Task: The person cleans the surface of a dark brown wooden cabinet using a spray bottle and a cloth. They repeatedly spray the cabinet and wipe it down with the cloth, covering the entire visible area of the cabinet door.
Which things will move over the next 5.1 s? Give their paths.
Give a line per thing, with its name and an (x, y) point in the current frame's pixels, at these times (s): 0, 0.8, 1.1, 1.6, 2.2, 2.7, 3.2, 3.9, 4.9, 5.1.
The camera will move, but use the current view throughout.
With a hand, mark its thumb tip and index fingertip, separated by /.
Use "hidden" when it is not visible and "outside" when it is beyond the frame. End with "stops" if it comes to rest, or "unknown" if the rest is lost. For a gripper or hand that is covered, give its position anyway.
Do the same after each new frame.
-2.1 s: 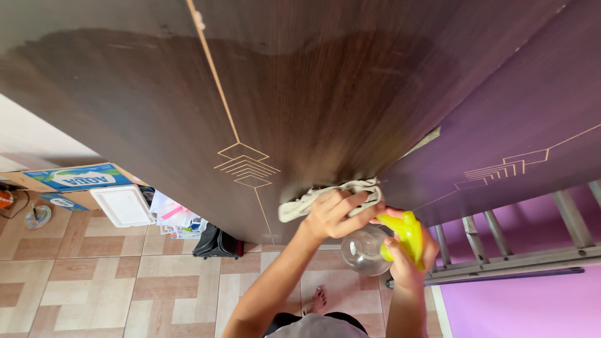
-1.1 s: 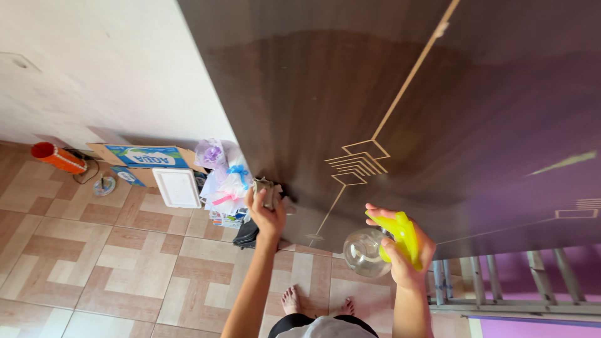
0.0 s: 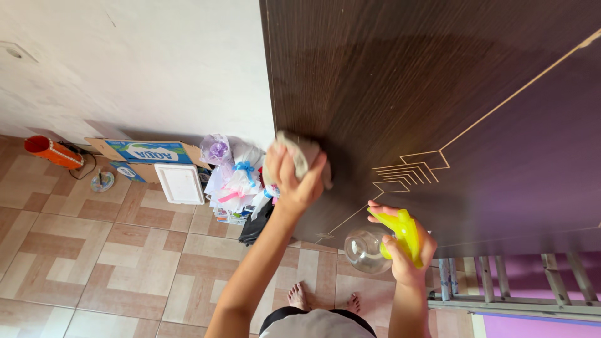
beige cleaning cloth: (300, 158) (295, 194) (287, 158) (305, 152) (286, 104) (393, 89) (563, 103) outside (327, 92) (302, 87)
clear spray bottle with yellow trigger: (384, 245) (379, 246) (385, 249) (390, 248) (405, 249) (442, 258) (472, 265) (476, 260) (414, 246) (404, 246)
left hand: (317, 163)/(324, 158) (311, 199)/(303, 191) (301, 158)/(304, 152) (317, 152)/(325, 152) (288, 109)/(276, 90) (400, 83)/(387, 66) (554, 117)/outside outside (310, 86)/(305, 59) (287, 75)/(278, 53)
right hand: (386, 233)/(387, 209) (380, 234)/(381, 210) (386, 237)/(386, 213) (392, 236)/(391, 211) (406, 237)/(404, 212) (445, 251)/(446, 222) (476, 259)/(478, 228) (479, 253)/(482, 223) (416, 233)/(413, 209) (406, 234)/(403, 208)

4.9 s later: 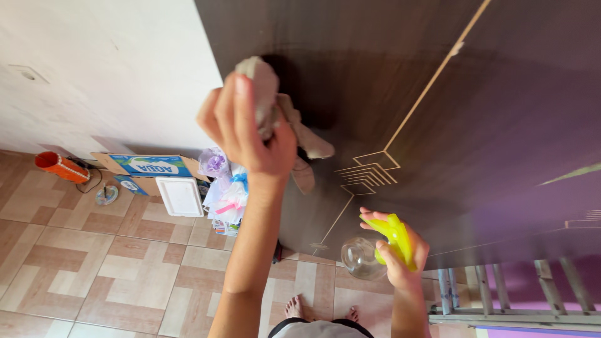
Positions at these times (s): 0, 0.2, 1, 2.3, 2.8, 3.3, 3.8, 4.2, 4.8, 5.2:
beige cleaning cloth: (270, 105) (250, 100) (273, 115) (505, 176) (442, 179) (330, 162) (265, 153) (311, 163) (366, 172) (441, 194)
clear spray bottle with yellow trigger: (377, 251) (368, 250) (389, 265) (441, 272) (423, 258) (388, 250) (375, 248) (389, 256) (430, 265) (444, 269)
left hand: (261, 99)/(240, 78) (241, 90)/(220, 72) (296, 115)/(270, 109) (537, 188)/(562, 186) (462, 184)/(469, 194) (338, 156)/(340, 161) (265, 148)/(262, 147) (321, 163)/(316, 163) (377, 180)/(382, 176) (459, 210)/(476, 201)
right hand: (380, 238)/(377, 215) (371, 239)/(368, 214) (392, 256)/(390, 230) (447, 262)/(450, 244) (426, 251)/(428, 226) (388, 236)/(387, 212) (375, 236)/(375, 212) (391, 244)/(393, 220) (432, 255)/(433, 229) (448, 263)/(452, 238)

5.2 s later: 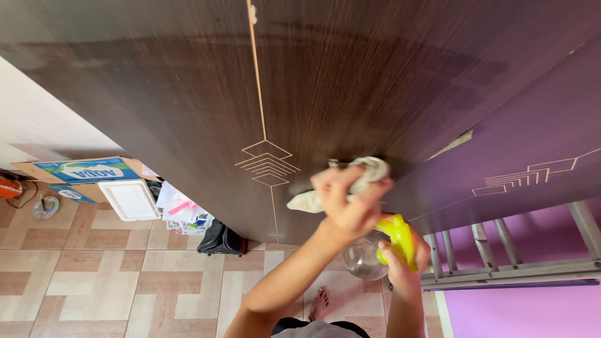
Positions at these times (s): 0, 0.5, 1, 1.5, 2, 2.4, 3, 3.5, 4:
beige cleaning cloth: (357, 178) (352, 187) (249, 138) (255, 202) (210, 179) (176, 133) (222, 191) (211, 187) (249, 162)
clear spray bottle with yellow trigger: (380, 251) (374, 249) (342, 242) (317, 237) (299, 238) (289, 238) (295, 242) (301, 247) (323, 253)
left hand: (377, 193)/(386, 183) (379, 202)/(394, 201) (274, 151)/(269, 156) (262, 209)/(270, 207) (224, 181)/(223, 187) (202, 135)/(191, 147) (235, 194)/(234, 196) (236, 192)/(217, 194) (282, 158)/(279, 161)
right hand: (384, 243)/(386, 219) (379, 241)/(382, 219) (344, 232)/(342, 207) (319, 226)/(318, 201) (301, 225)/(300, 201) (293, 228)/(288, 201) (297, 230)/(296, 205) (301, 235)/(301, 210) (325, 241)/(323, 216)

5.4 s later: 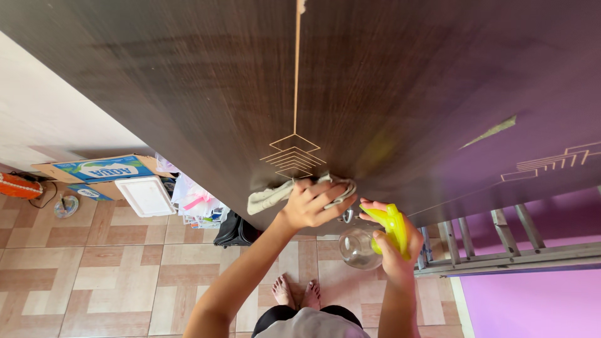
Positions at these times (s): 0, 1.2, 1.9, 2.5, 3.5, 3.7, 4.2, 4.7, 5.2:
beige cleaning cloth: (299, 191) (329, 186) (269, 185) (318, 189) (224, 179) (196, 156) (213, 165) (246, 197) (245, 198)
clear spray bottle with yellow trigger: (375, 240) (395, 241) (392, 242) (381, 244) (295, 238) (283, 240) (268, 242) (262, 242) (259, 248)
left hand: (340, 200)/(354, 195) (382, 193)/(397, 186) (298, 186)/(302, 184) (384, 203)/(398, 190) (239, 183)/(234, 186) (215, 166)/(204, 168) (236, 167)/(223, 175) (252, 211)/(261, 204) (244, 212)/(249, 201)
right hand: (377, 231)/(376, 204) (399, 233)/(402, 205) (395, 231)/(396, 203) (386, 240)/(392, 213) (298, 235)/(292, 206) (286, 236)/(282, 207) (273, 236)/(268, 208) (266, 236)/(263, 210) (260, 246)/(256, 216)

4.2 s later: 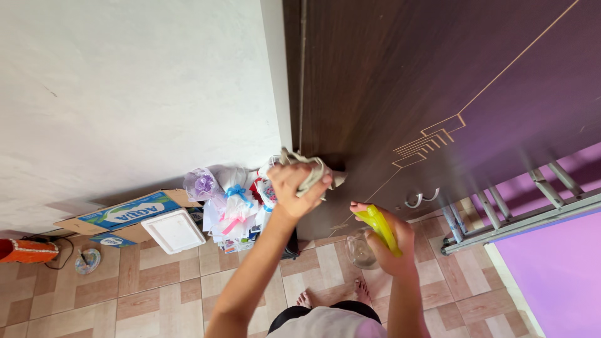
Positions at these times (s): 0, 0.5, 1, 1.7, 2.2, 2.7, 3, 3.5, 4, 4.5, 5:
beige cleaning cloth: (310, 173) (314, 202) (321, 203) (360, 206) (399, 173) (375, 175) (368, 182) (359, 195) (334, 216) (335, 210) (344, 192)
clear spray bottle with yellow trigger: (371, 238) (365, 240) (363, 247) (376, 250) (399, 231) (355, 228) (330, 224) (291, 227) (279, 227) stops
left hand: (329, 171)/(330, 179) (323, 216)/(333, 206) (321, 217)/(329, 204) (361, 219)/(358, 192) (397, 253)/(389, 198) (367, 238)/(343, 192) (340, 238)/(328, 191) (296, 238)/(297, 195) (280, 236)/(295, 200) (276, 233)/(297, 199) (271, 236)/(290, 203)
right hand: (372, 232)/(363, 205) (365, 234)/(357, 208) (361, 245)/(351, 216) (375, 247)/(363, 222) (380, 228)/(397, 184) (396, 231)/(375, 186) (354, 210)/(377, 187) (337, 195)/(371, 194) (325, 218)/(342, 214) (334, 214)/(347, 209) (329, 191)/(346, 187)

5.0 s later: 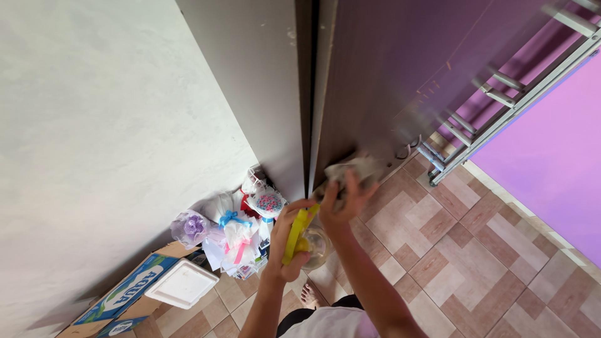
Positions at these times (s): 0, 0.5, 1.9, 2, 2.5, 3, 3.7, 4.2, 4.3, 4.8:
beige cleaning cloth: (351, 174) (344, 192) (379, 166) (386, 159) (454, 93) (426, 117) (433, 115) (429, 110) (415, 126) (413, 132)
clear spray bottle with yellow trigger: (305, 241) (311, 238) (381, 185) (388, 181) (410, 166) (416, 158) (411, 159) (405, 161) (404, 161) (412, 156)
left hand: (304, 255)/(307, 212) (312, 249)/(317, 209) (384, 189)/(382, 157) (391, 185)/(388, 152) (412, 174)/(413, 136) (415, 166)/(418, 124) (407, 168)/(411, 125) (400, 171)/(405, 129) (400, 171)/(405, 129) (412, 160)/(415, 127)
right hand: (336, 179)/(352, 168) (335, 197)/(346, 186) (376, 174)/(383, 159) (380, 169)/(387, 154) (441, 101)/(490, 83) (417, 122)/(433, 109) (427, 122)/(444, 102) (420, 114)/(439, 98) (409, 128)/(424, 115) (409, 134)/(425, 120)

